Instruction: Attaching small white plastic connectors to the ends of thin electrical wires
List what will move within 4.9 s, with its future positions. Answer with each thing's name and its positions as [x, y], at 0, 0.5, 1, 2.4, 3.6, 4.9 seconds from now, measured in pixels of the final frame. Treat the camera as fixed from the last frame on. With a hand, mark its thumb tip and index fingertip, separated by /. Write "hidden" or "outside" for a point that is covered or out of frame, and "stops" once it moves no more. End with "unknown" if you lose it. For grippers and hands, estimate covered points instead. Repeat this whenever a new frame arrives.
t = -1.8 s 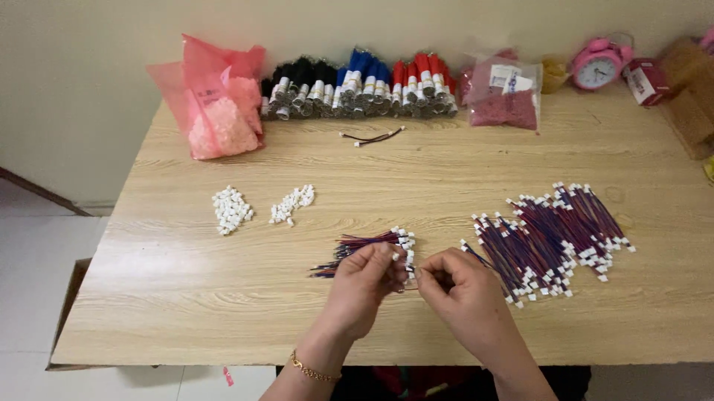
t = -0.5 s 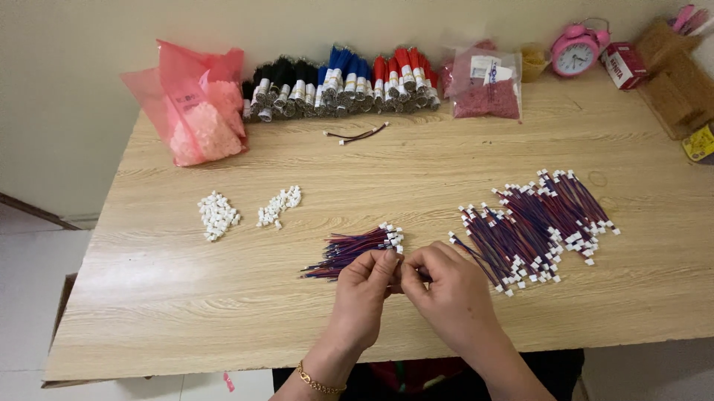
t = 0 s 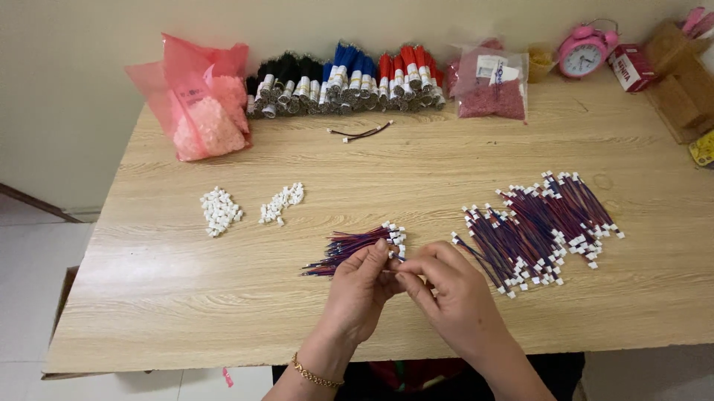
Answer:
red and blue wire with white plug: [411, 274] [413, 262] [413, 261] [446, 248] stops
small white plastic connector: [390, 255] [400, 260] [400, 261] [436, 234] stops
left hand: [383, 244]/[389, 258] [393, 252]/[394, 256] [391, 253]/[393, 255] [381, 266]/[386, 256] [375, 257]/[380, 252] [284, 225]/[273, 219]
right hand: [400, 275]/[398, 273] [415, 272]/[418, 279] [412, 268]/[415, 272] [389, 260]/[386, 251] [396, 263]/[394, 262] [393, 259]/[392, 266]

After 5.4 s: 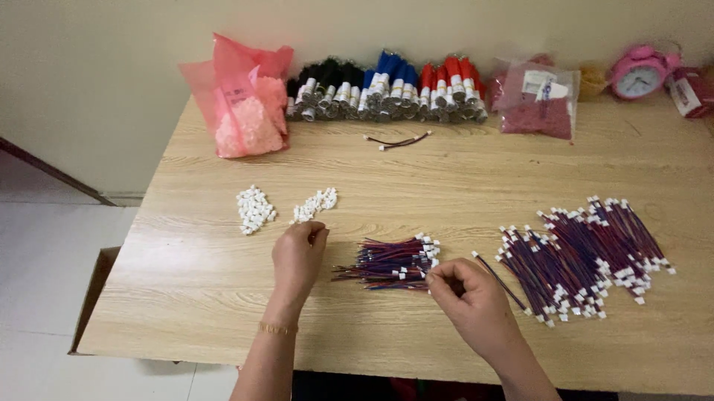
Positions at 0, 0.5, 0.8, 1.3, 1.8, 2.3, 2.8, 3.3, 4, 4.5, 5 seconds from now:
red and blue wire with white plug: [435, 277] [454, 297] [459, 296] [458, 295] [457, 298] [453, 291] [450, 292] [454, 286] [451, 279] [488, 263] [504, 277]
small white plastic connector: [325, 229] [432, 284] [438, 287] [437, 288] [437, 289] [435, 284] [430, 277] [435, 279] [435, 272] [481, 254] [477, 253]
left hand: [325, 230]/[324, 228] [422, 278]/[432, 275] [424, 283]/[438, 279] [425, 282]/[437, 281] [424, 283]/[436, 281] [426, 279]/[433, 275] [421, 271]/[428, 269] [424, 273]/[432, 272] [423, 271]/[427, 265] [398, 280]/[396, 272] [391, 288]/[386, 265]
right hand: [431, 280]/[431, 284] [452, 297]/[452, 304] [453, 296]/[454, 304] [452, 299]/[455, 307] [449, 295]/[452, 301] [444, 286]/[448, 301] [436, 294]/[439, 286] [450, 285]/[457, 290] [442, 277]/[445, 278] [479, 271]/[480, 264] [405, 274]/[405, 265]

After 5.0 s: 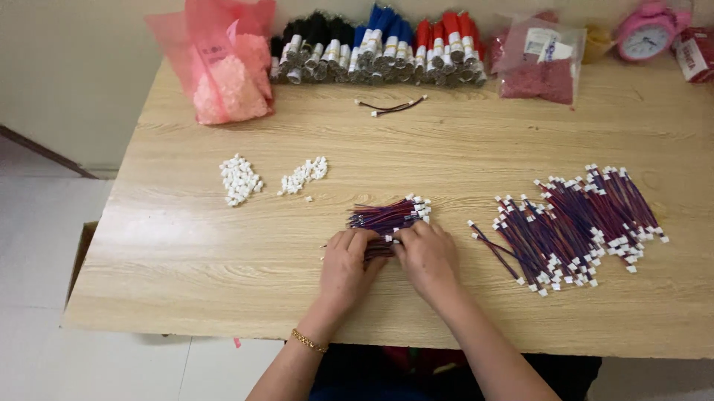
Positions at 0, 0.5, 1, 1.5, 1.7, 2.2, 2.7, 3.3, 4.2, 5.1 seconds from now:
red and blue wire with white plug: [377, 242] [394, 244] [438, 249] [415, 257] [411, 250] [413, 240] [402, 240] [412, 244] [430, 255] [436, 261]
small white plastic connector: [309, 198] [309, 198] [309, 198] [309, 198] [309, 198] [309, 198] [309, 198] [309, 198] [408, 247] [414, 254]
left hand: [382, 262]/[377, 239] [402, 253]/[399, 225] [392, 256]/[396, 264] [410, 259]/[410, 268] [391, 241]/[402, 248] [398, 243]/[401, 245] [385, 243]/[389, 246] [315, 202]/[304, 189] [402, 249]/[403, 242] [408, 257]/[412, 249]
right hand: [396, 248]/[397, 239] [409, 250]/[409, 238] [480, 250]/[481, 239] [421, 262]/[419, 262] [427, 253]/[424, 257] [424, 248]/[422, 233] [410, 247]/[410, 236] [415, 249]/[411, 253] [433, 259]/[431, 267] [431, 263]/[434, 265]

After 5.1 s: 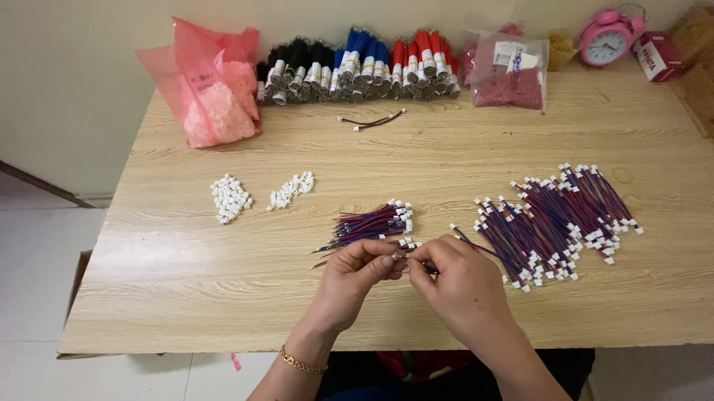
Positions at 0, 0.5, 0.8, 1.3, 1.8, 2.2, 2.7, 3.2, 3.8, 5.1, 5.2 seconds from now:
red and blue wire with white plug: [417, 262] [413, 258] [412, 259] [416, 262] [415, 263] [411, 266] [418, 264] [415, 261] [459, 231] hidden hidden
small white plastic connector: [396, 256] [395, 259] [396, 260] [397, 258] [402, 261] [398, 254] [401, 257] [400, 256] [437, 222] hidden hidden
left hand: [390, 260]/[394, 253] [389, 263]/[392, 256] [393, 263]/[397, 259] [394, 262]/[396, 253] [398, 263]/[401, 263] [393, 255]/[395, 249] [393, 260]/[397, 253] [394, 260]/[396, 253] [339, 219]/[339, 206] [396, 250]/[393, 218] [413, 254]/[415, 221]
right hand: [413, 264]/[415, 266] [410, 263]/[416, 268] [411, 263]/[414, 270] [414, 266]/[420, 273] [410, 263]/[415, 271] [407, 269]/[408, 269] [418, 264]/[422, 265] [421, 254]/[421, 260] [449, 233]/[453, 230] [432, 243]/[430, 229] [431, 251]/[429, 229]

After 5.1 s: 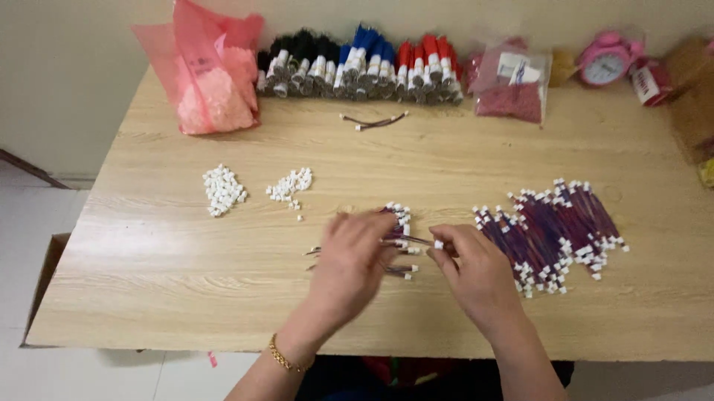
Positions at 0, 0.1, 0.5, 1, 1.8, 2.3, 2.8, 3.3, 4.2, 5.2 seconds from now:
red and blue wire with white plug: [408, 238] [419, 249] [439, 251] [413, 258] [412, 248] [417, 249] [406, 252] [406, 265] stops
small white plastic connector: [300, 217] [300, 217] [300, 217] [300, 217] [300, 217] [300, 217] [306, 219] [388, 255] [400, 263] [396, 256]
left hand: [399, 253]/[399, 221] [418, 258]/[421, 225] [400, 254]/[400, 268] [406, 258]/[403, 272] [397, 248]/[398, 249] [342, 228]/[336, 216] [308, 219]/[304, 218] [380, 255]/[388, 247] [388, 261]/[395, 253] [385, 254]/[392, 249]
right hand: [434, 248]/[433, 233] [436, 256]/[435, 235] [476, 257]/[484, 230] [419, 262]/[420, 263] [422, 250]/[419, 255] [421, 252]/[419, 256] [406, 257]/[407, 263] [413, 267]/[413, 275] [418, 270]/[424, 281] [402, 280]/[399, 274]

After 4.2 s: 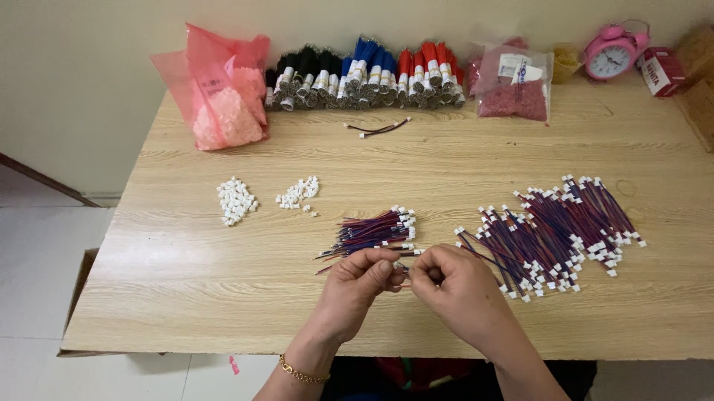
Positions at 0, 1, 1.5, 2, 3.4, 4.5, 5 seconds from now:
red and blue wire with white plug: [412, 271] [409, 267] [409, 265] [410, 266] [478, 252] hidden hidden
red and blue wire with white plug: hidden hidden hidden hidden [396, 268] [426, 267] [403, 274]
small white plastic connector: [398, 266] [396, 260] [398, 264] [400, 265] [459, 229] hidden hidden
left hand: [389, 265]/[396, 257] [386, 258]/[394, 254] [390, 264]/[396, 259] [392, 264]/[399, 258] [386, 270]/[386, 264] [381, 269]/[383, 274] [400, 274]/[396, 284]
right hand: [417, 273]/[423, 284] [400, 283]/[398, 277] [413, 272]/[418, 277] [415, 270]/[416, 273] [419, 268]/[418, 263] [469, 274]/[465, 247] [405, 278]/[404, 269]

